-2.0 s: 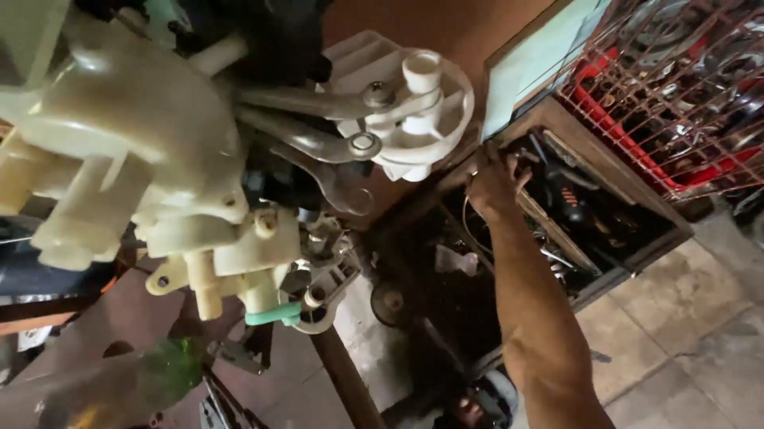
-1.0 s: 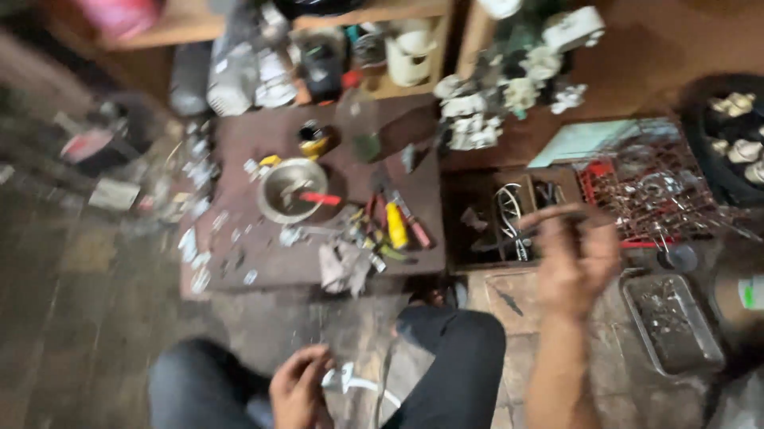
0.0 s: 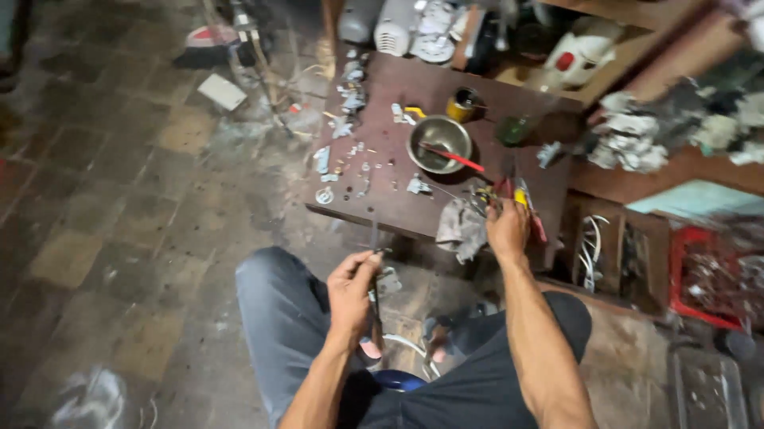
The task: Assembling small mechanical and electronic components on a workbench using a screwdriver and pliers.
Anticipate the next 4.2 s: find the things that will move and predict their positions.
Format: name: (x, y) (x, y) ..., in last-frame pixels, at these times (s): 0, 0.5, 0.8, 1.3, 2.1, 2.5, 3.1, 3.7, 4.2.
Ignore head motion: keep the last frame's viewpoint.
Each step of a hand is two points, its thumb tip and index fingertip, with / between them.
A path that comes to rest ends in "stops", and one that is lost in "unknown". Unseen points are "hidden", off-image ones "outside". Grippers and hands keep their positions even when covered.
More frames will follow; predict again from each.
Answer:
black cable sleeve: (375, 280) (364, 280) (361, 288) (385, 248) (398, 259) (399, 262) (395, 266) (381, 299) (372, 324)
metal bracket with black wire: (387, 282) (373, 271) (364, 275) (363, 291) (377, 297) (379, 297) (380, 300) (398, 298) (384, 278)
yellow and black utility knife: (486, 198) (475, 240) (394, 284) (295, 389) (380, 352) (399, 338) (418, 313) (426, 300) (489, 218)
left hand: (375, 258)/(377, 255) (336, 244)/(348, 239) (329, 240)/(342, 237) (376, 270)/(376, 259) (387, 278)/(392, 259) (388, 281)/(395, 259) (389, 278)/(397, 260) (401, 258)/(407, 257) (347, 242)/(363, 241)
right hand: (488, 211)/(495, 205) (496, 197)/(495, 209) (475, 245)/(471, 236) (420, 298)/(410, 270) (425, 295)/(429, 258) (425, 297)/(430, 256) (425, 297)/(429, 260) (422, 300)/(423, 287) (479, 227)/(495, 216)

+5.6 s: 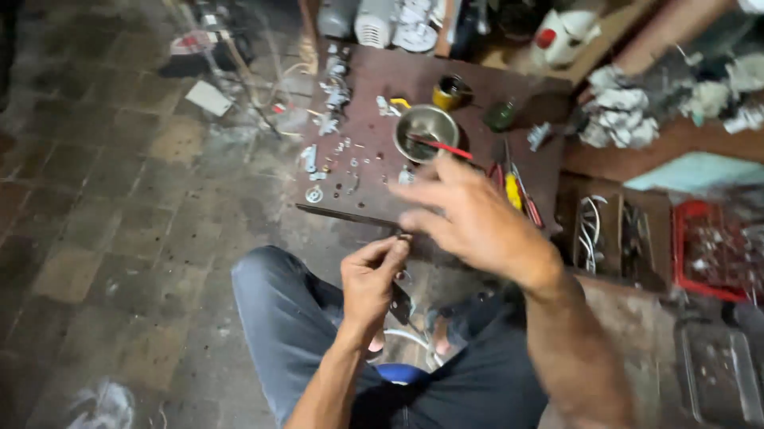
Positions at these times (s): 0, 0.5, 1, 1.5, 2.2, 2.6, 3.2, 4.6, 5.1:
metal bracket with black wire: (400, 304) (392, 323) (388, 280) (413, 274) (402, 269) (402, 282) (408, 288) (415, 298) (410, 305)
left hand: (404, 247)/(406, 247) (411, 251)/(413, 253) (370, 234)/(384, 246) (414, 273)/(417, 264) (405, 270)/(403, 265) (416, 280)/(408, 266) (422, 298)/(410, 283) (410, 306)/(398, 284) (410, 308)/(393, 300)
right hand: (397, 223)/(383, 197) (413, 254)/(415, 237) (384, 269)/(385, 258) (429, 268)/(427, 263) (428, 273)/(444, 255) (427, 269)/(436, 260) (419, 279)/(415, 284) (441, 296)/(438, 282) (436, 307)/(430, 295)

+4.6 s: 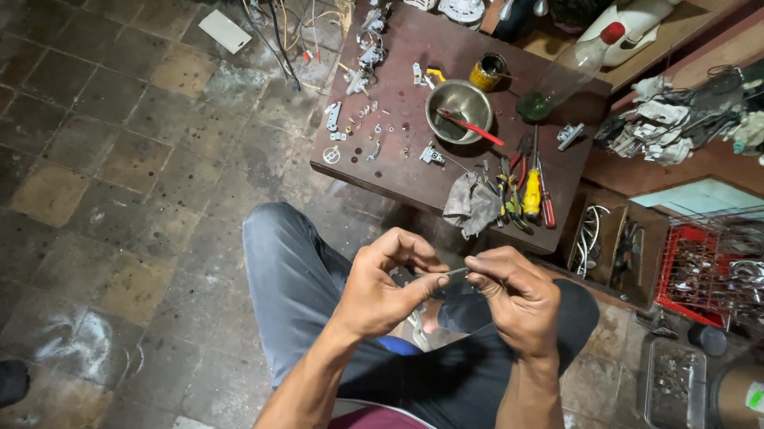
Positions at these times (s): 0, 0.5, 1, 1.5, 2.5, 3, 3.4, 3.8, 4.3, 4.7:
metal bracket with black wire: (444, 275) (438, 282) (428, 308) (440, 314) (460, 302) (441, 300) (432, 289) (403, 258) (361, 283) (339, 282)
left hand: (440, 283)/(431, 259) (439, 286)/(424, 275) (439, 291)/(403, 269) (440, 285)/(406, 270) (450, 295)/(440, 226) (438, 281)/(439, 238) (437, 261)/(436, 245) (396, 238)/(386, 217) (340, 267)/(339, 253) (325, 260)/(333, 246)
right hand: (468, 277)/(468, 262) (461, 288)/(458, 275) (463, 292)/(459, 278) (461, 290)/(455, 275) (498, 256)/(494, 247) (483, 265)/(491, 251) (496, 255)/(501, 248) (503, 222)/(504, 213) (623, 297)/(623, 289) (587, 369)/(582, 365)

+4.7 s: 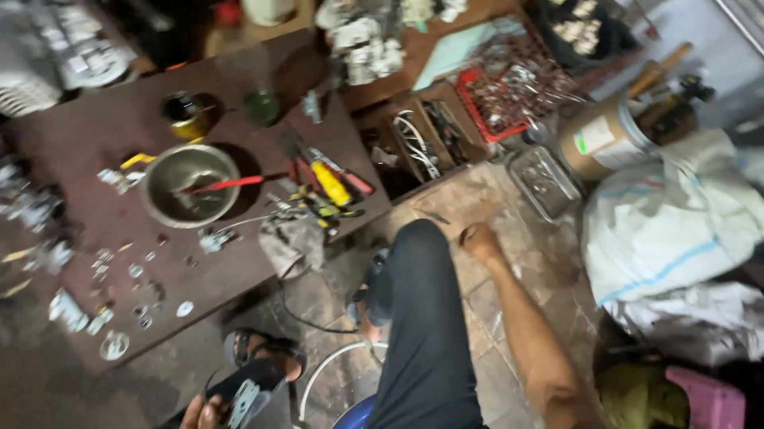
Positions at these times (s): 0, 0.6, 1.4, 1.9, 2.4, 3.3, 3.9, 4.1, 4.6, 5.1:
black cable sleeve: (310, 323) (310, 323) (310, 323) (243, 363) (271, 354) outside (213, 425) (232, 413) (293, 321) (274, 233)
metal bracket with black wire: (243, 402) (261, 395) (142, 369) (175, 426) outside outside outside outside outside outside
left hand: (209, 405)/(205, 384) (226, 401)/(228, 383) (119, 394)/(105, 371) outside outside outside outside/(202, 424) outside/(228, 417) outside (259, 427)/(264, 404)
right hand: (466, 245)/(462, 244) (448, 212)/(444, 211) (314, 337)/(320, 333) (173, 394)/(180, 383) (255, 355)/(250, 357) outside outside outside (268, 292)/(246, 266) (266, 278)/(247, 270)

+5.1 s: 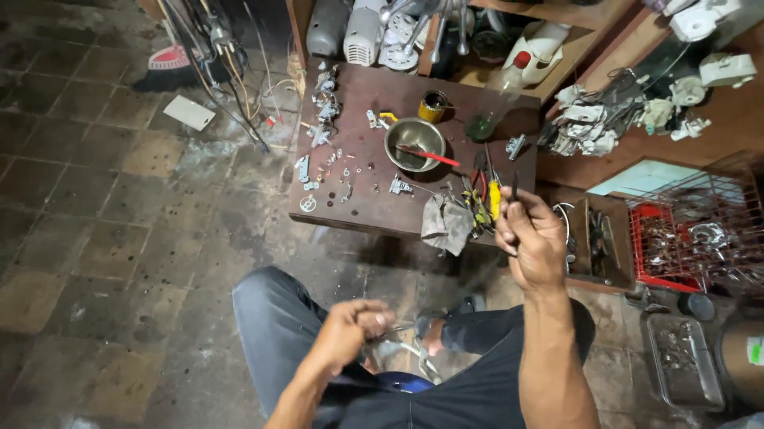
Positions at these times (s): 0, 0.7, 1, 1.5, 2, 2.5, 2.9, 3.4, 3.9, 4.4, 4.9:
black cable sleeve: (514, 197) (395, 309) (392, 316) (407, 291) (409, 287) (406, 296) (406, 297) (399, 295) (400, 291) (401, 278) (398, 259)
metal bracket with black wire: (382, 346) (400, 342) (402, 345) (394, 345) (400, 331) (398, 337) (398, 337) (369, 331) (376, 320) (380, 312) (374, 304)
yellow and black utility knife: (474, 205) (474, 205) (474, 205) (474, 205) (474, 205) (474, 205) (474, 205) (474, 205) (474, 205) (474, 205) (454, 245)
left hand: (379, 318)/(387, 309) (394, 290)/(395, 292) (398, 305)/(399, 296) (394, 317)/(399, 297) (406, 311)/(407, 285) (406, 319)/(411, 296) (406, 319)/(411, 297) (377, 284)/(375, 264) (397, 303)/(398, 299) (377, 293)/(383, 297) (370, 281)/(377, 287)
right hand: (513, 210)/(504, 197) (426, 287)/(411, 299) (418, 298)/(407, 304) (431, 281)/(423, 277) (425, 283)/(421, 279) (417, 286)/(417, 284) (419, 284)/(416, 284) (420, 276)/(421, 280) (403, 289)/(408, 290) (425, 256)/(425, 244) (468, 204)/(478, 207)

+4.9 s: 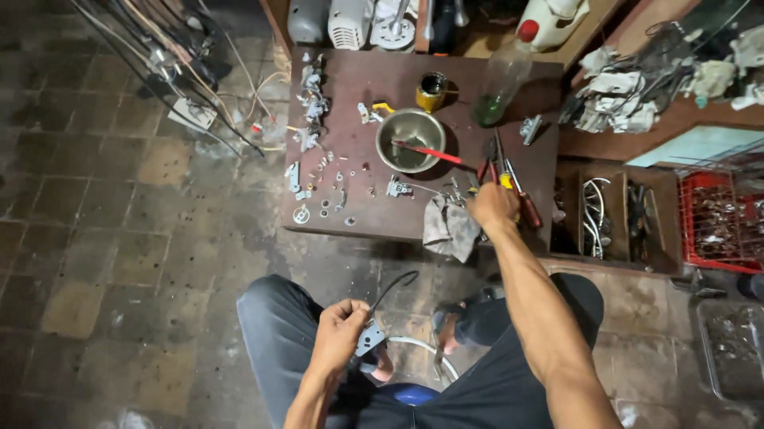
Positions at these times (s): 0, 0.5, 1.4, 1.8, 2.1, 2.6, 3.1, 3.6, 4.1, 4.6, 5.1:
black cable sleeve: (392, 287) (394, 287) (396, 295) (403, 299) (408, 296) (410, 307) hidden hidden hidden (396, 279) (400, 301)
metal bracket with black wire: (370, 338) (387, 336) hidden hidden hidden hidden (385, 340) (362, 323) (361, 318) (350, 315) (353, 315)
yellow and black utility knife: (459, 264) (429, 329) (418, 333) (419, 337) (419, 334) (424, 333) (466, 270) (470, 190) (442, 224) stops
left hand: (364, 313)/(373, 319) (381, 311)/(387, 310) (383, 326)/(384, 324) (393, 332)/(387, 332) (390, 327)/(386, 331) (402, 320)/(403, 329) (390, 307)/(391, 305) (357, 289)/(360, 280) (348, 281)/(346, 273) (335, 298)/(330, 281) (351, 319)/(350, 312)
right hand: (474, 202)/(487, 204) (429, 340)/(424, 315) (426, 352)/(418, 312) (422, 350)/(420, 320) (418, 346)/(423, 326) (415, 342)/(425, 345) (457, 272)/(466, 273) (478, 190)/(484, 182) (364, 303)/(366, 290) (395, 282)/(396, 273) (391, 304)/(398, 295)

